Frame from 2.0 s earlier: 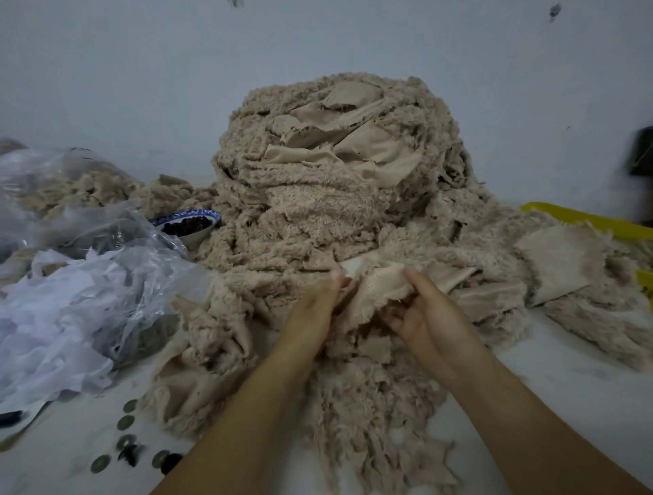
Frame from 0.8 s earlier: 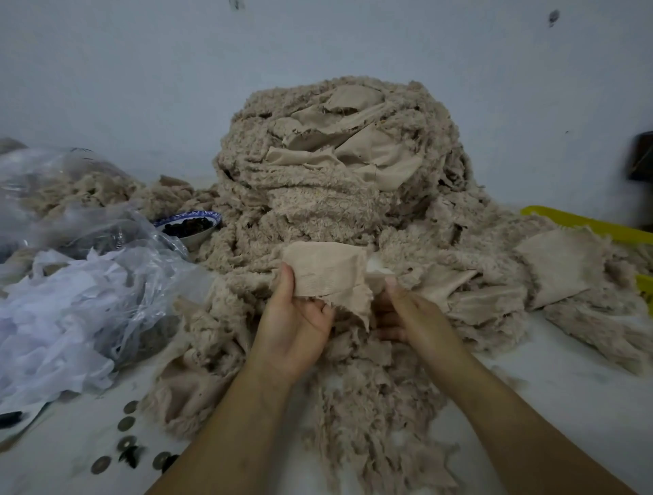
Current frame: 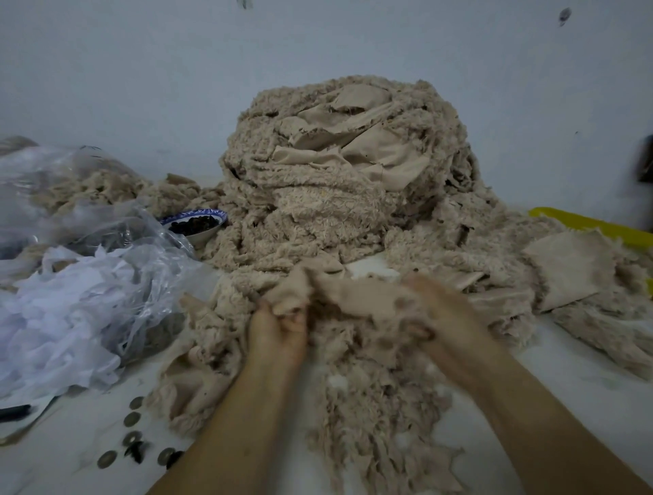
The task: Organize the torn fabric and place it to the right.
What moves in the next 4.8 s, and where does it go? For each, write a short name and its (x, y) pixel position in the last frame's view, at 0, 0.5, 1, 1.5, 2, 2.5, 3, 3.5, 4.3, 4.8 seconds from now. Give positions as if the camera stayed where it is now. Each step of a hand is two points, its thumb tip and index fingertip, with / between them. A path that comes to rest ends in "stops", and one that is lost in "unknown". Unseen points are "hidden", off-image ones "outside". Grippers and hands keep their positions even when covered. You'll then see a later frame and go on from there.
beige plush fabric piece: (352, 296) (337, 288) (385, 301) (364, 304) (557, 249) stops
beige plush fabric piece: hidden hidden hidden hidden (343, 301) (347, 303) (385, 293) (371, 284) (381, 295) (384, 322)
left hand: (268, 282)/(291, 273) (329, 276)/(354, 270) (377, 293)/(370, 306) (338, 269)/(356, 270) (324, 303)/(319, 286) (331, 310)/(322, 291) (372, 301)/(376, 273) (323, 282)/(331, 266) (309, 266)/(334, 293) (369, 290)/(363, 303)
right hand: (397, 276)/(404, 302) (397, 275)/(362, 311) (397, 272)/(394, 281) (367, 295)/(364, 287) (423, 269)/(389, 277) (366, 308)/(355, 319) (385, 289)/(390, 277) (424, 266)/(419, 262) (423, 267)/(401, 270) (397, 270)/(362, 286)

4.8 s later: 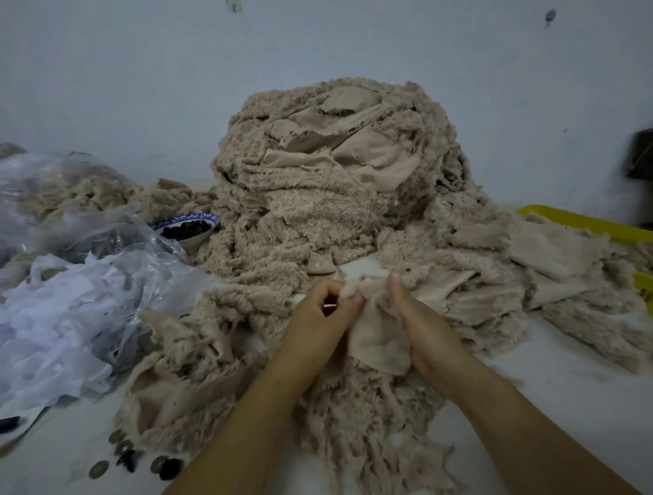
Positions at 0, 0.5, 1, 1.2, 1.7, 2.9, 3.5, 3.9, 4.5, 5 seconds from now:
beige plush fabric piece: (375, 325) (370, 315) (342, 310) (339, 287) (350, 296) (425, 210) (434, 209) stops
beige plush fabric piece: hidden hidden hidden hidden hidden hidden (295, 299) (368, 300) (366, 295) (334, 296)
left hand: (361, 292)/(355, 306) (340, 271)/(352, 295) (309, 265)/(339, 276) (290, 260)/(325, 263) (259, 267)/(297, 260) (294, 277)/(305, 276) (367, 299)/(376, 297) (346, 276)/(362, 303) (305, 276)/(320, 270) (357, 290)/(373, 274)
right hand: (388, 272)/(355, 289) (400, 271)/(381, 277) (394, 271)/(377, 268) (352, 301)/(351, 304) (410, 267)/(399, 264) (466, 249)/(445, 243) (378, 282)/(349, 302) (394, 279)/(368, 290) (431, 259)/(408, 270) (356, 297)/(355, 313)

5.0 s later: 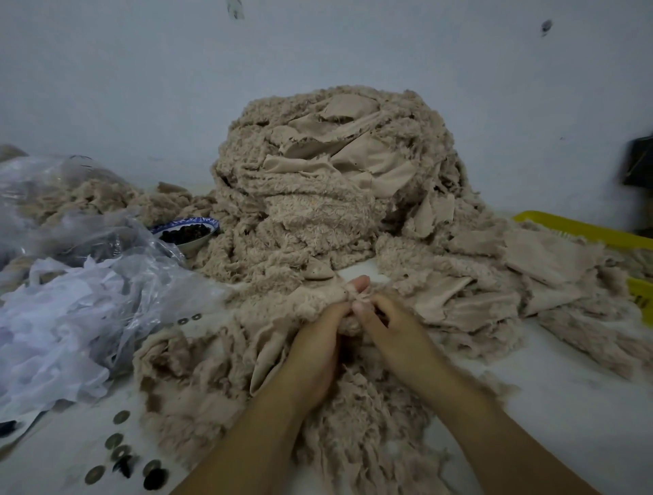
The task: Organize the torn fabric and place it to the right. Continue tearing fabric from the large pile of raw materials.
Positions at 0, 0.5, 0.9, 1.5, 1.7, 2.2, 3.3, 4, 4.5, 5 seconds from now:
beige plush fabric piece: (332, 301) (341, 302) (339, 299) (325, 289) (360, 294) (365, 302) (375, 307) (401, 294) (391, 295) (411, 288)
beige plush fabric piece: hidden hidden hidden hidden (249, 334) (249, 334) (262, 323) (287, 306) (248, 332) (248, 332)
left hand: (354, 296)/(371, 279) (298, 272)/(315, 265) (357, 301)/(372, 295) (272, 266)/(313, 267) (343, 282)/(371, 299) (353, 307)/(351, 305) (362, 323)/(373, 317) (262, 286)/(276, 286) (369, 297)/(375, 298) (299, 268)/(352, 296)
right hand: (354, 302)/(353, 318) (385, 293)/(403, 312) (368, 294)/(361, 310) (381, 285)/(374, 305) (367, 300)/(369, 306) (393, 278)/(375, 273) (383, 283)/(365, 284) (427, 261)/(430, 252) (411, 269)/(402, 270) (457, 256)/(457, 253)

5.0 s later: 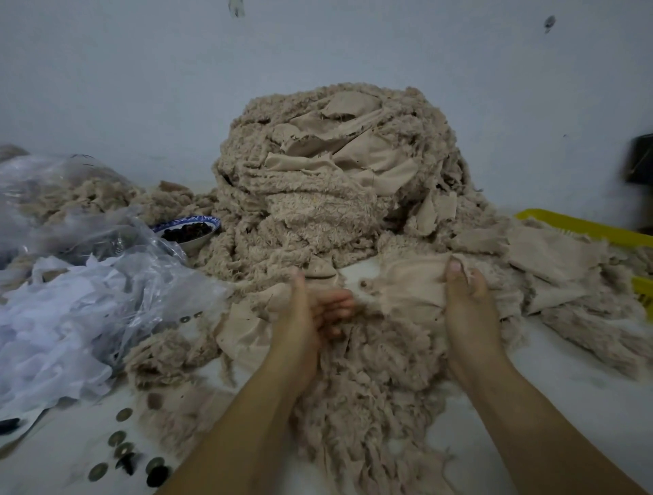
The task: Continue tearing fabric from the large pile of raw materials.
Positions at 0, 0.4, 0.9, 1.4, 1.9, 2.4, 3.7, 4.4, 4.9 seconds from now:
beige plush fabric piece: (413, 286) (381, 289) (333, 281) (335, 280) (332, 306) (351, 312) (360, 300) (413, 270) (489, 245)
beige plush fabric piece: (253, 327) (253, 327) (253, 327) (253, 327) (253, 327) (253, 327) (253, 327) (253, 327) (341, 287)
left hand: (301, 265)/(354, 293) (357, 293)/(369, 298) (293, 271)/(302, 271) (283, 282)/(293, 281) (281, 281)/(309, 278) (294, 276)/(313, 291) (332, 276)/(347, 279) (302, 286)/(314, 274) (340, 296)/(344, 291)
right hand: (459, 254)/(459, 251) (421, 259)/(403, 263) (377, 288)/(387, 286) (407, 273)/(394, 276) (355, 313)/(363, 364) (371, 293)/(375, 308) (377, 303)/(373, 290) (409, 276)/(400, 264) (357, 292)/(340, 307)

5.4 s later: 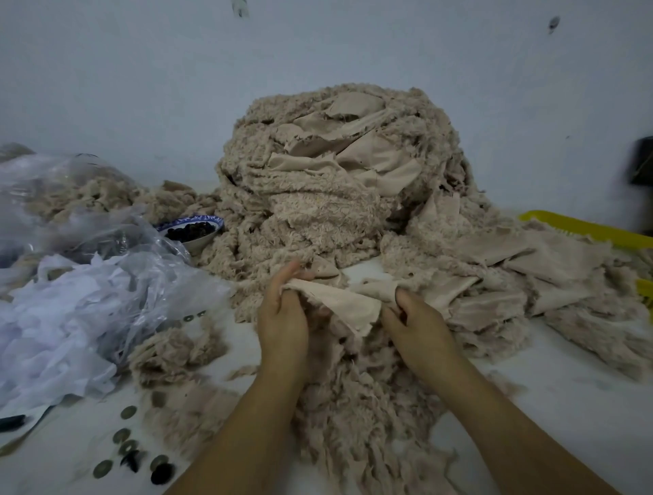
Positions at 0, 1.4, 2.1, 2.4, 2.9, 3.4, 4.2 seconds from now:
beige plush fabric piece: (342, 304) (381, 304) (382, 319) (382, 320) (349, 318) (348, 306) (343, 313)
left hand: (283, 289)/(302, 258) (341, 275)/(372, 310) (369, 295)/(353, 323) (356, 284)/(340, 319) (307, 275)/(322, 284) (306, 271)/(336, 277) (289, 280)/(313, 290)
right hand: (381, 305)/(379, 299) (390, 290)/(367, 286) (398, 278)/(381, 296) (412, 283)/(395, 293) (434, 281)/(416, 281) (378, 281)/(377, 319) (400, 276)/(392, 278)

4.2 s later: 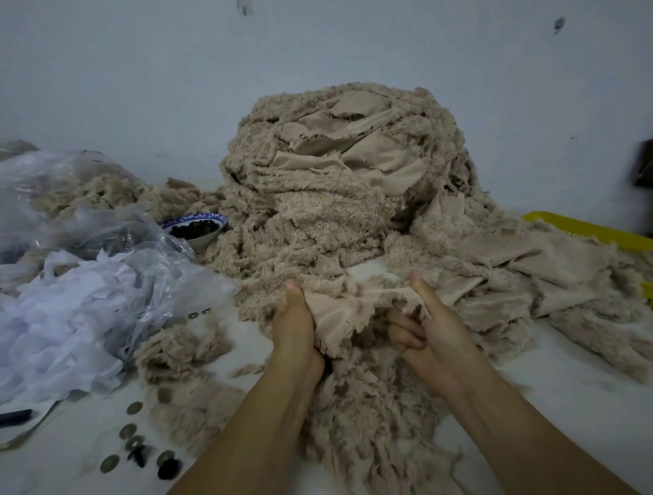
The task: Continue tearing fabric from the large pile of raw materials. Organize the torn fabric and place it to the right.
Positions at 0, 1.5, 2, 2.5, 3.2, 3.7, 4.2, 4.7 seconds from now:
beige plush fabric piece: (349, 311) (338, 311) (339, 309) (377, 304) (388, 309) (397, 302) (399, 298) (342, 278)
left hand: (294, 278)/(318, 289) (299, 296)/(288, 288) (317, 278)/(312, 282) (386, 305)/(373, 323) (368, 294)/(373, 313) (365, 319)/(366, 321) (393, 323)/(393, 325) (320, 270)/(335, 264)
right hand: (406, 276)/(397, 277) (375, 283)/(385, 305) (372, 293)/(369, 304) (404, 277)/(391, 291) (397, 268)/(375, 282) (422, 265)/(403, 273) (404, 283)/(391, 285) (383, 296)/(359, 294)

